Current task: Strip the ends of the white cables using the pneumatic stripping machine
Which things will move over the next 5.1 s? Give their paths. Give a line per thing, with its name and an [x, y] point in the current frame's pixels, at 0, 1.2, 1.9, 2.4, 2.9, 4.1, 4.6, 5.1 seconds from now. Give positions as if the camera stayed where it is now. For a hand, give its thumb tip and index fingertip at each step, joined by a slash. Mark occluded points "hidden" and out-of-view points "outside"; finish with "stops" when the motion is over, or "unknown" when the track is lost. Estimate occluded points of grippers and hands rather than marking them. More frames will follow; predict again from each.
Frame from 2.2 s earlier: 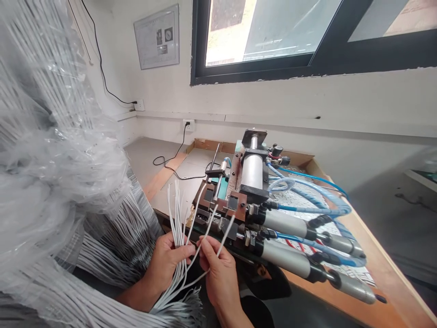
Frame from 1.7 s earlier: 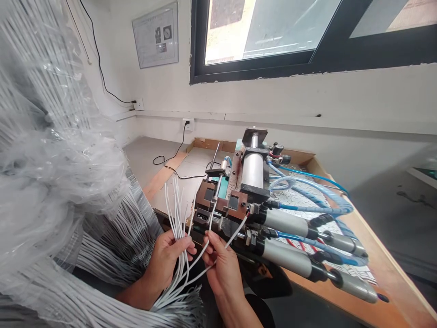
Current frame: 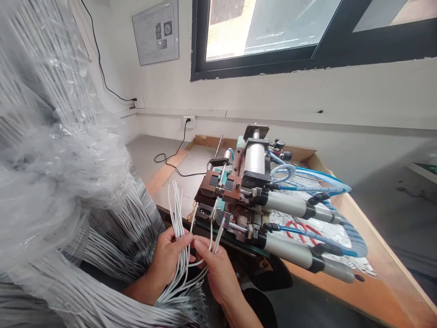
bundle of white cables: [180, 269] [185, 262] [183, 272] [180, 274] [166, 323] outside outside [158, 321]
left hand: [193, 234]/[190, 236] [197, 229]/[197, 226] [197, 243]/[199, 245] [195, 240]/[195, 241] [199, 258]/[200, 258] [198, 268]/[196, 269] [175, 239]/[175, 249] [181, 238]/[185, 243]
right hand: [196, 240]/[190, 239] [213, 228]/[211, 236] [208, 236]/[201, 240] [209, 236]/[202, 238] [196, 285]/[192, 300] [192, 298]/[185, 299] [194, 287]/[187, 303] [198, 280]/[192, 297]

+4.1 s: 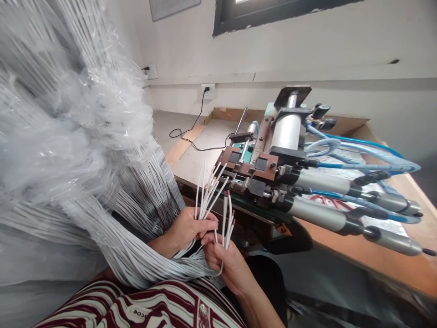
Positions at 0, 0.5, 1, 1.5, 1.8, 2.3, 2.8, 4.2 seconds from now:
bundle of white cables: [183, 265] [177, 262] [182, 257] [182, 256] [178, 258] [176, 253] [179, 251] [198, 221]
left hand: [217, 222]/[215, 223] [196, 198]/[195, 206] [201, 197]/[205, 202] [214, 200]/[217, 203] [214, 201]/[214, 206] [194, 185]/[195, 193] [222, 199]/[219, 199] [211, 185]/[214, 187]
right hand: [213, 242]/[205, 244] [214, 235]/[207, 247] [217, 232]/[210, 245] [213, 235]/[206, 248] [209, 239]/[205, 253] [215, 243]/[213, 261] [212, 230]/[209, 239] [230, 189]/[227, 193]

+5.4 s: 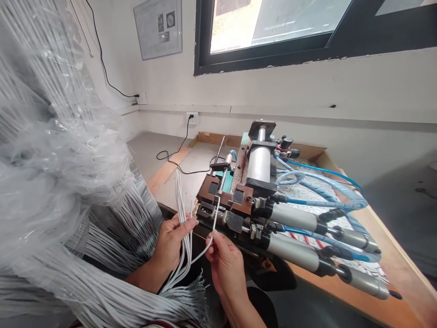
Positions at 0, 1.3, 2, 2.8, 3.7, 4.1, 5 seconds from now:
bundle of white cables: [180, 269] [181, 270] [179, 274] [177, 277] [181, 274] [180, 278] [179, 280]
left hand: [195, 220]/[197, 220] [192, 222]/[198, 220] [202, 239]/[198, 240] [194, 230]/[193, 232] [198, 225]/[201, 228] [204, 238]/[205, 243] [201, 237]/[202, 241]
right hand: [214, 230]/[211, 238] [213, 225]/[209, 228] [207, 227]/[202, 227] [205, 232]/[199, 231] [213, 220]/[210, 223] [207, 224]/[202, 226] [202, 227]/[198, 228]

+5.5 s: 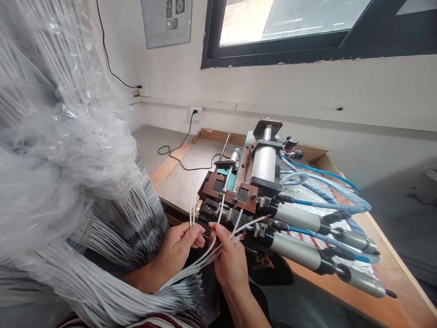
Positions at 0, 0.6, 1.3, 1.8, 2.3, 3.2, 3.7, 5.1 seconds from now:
bundle of white cables: [184, 274] [182, 282] [183, 284] [179, 293] [179, 295] [160, 324] outside outside
left hand: [198, 226]/[206, 234] [207, 241]/[206, 258] [205, 242]/[204, 258] [211, 256]/[205, 264] [211, 257]/[207, 263] [191, 242]/[195, 243] [208, 292]/[205, 291] [190, 292]/[206, 276]
right hand: [216, 225]/[211, 225] [210, 228]/[208, 229] [215, 223]/[213, 224] [215, 230]/[211, 228] [214, 225]/[211, 225] [199, 306]/[195, 321] [191, 318]/outside [194, 317]/[190, 320]

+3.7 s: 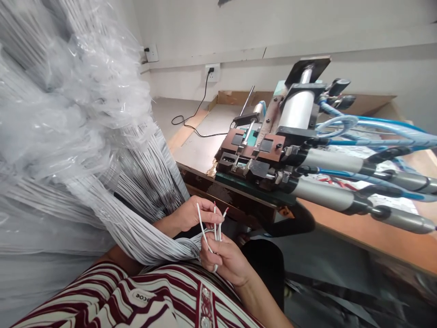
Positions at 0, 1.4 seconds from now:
left hand: [224, 220]/[221, 222] [207, 221]/[222, 213]

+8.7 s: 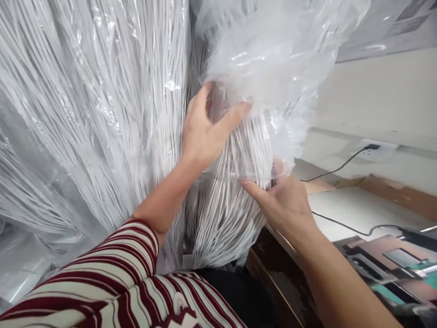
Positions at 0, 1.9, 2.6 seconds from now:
bundle of white cables: [236, 187] [237, 201] [199, 272]
right hand: [241, 178]/[250, 160] [317, 285]/[276, 257] [249, 260]/[250, 254]

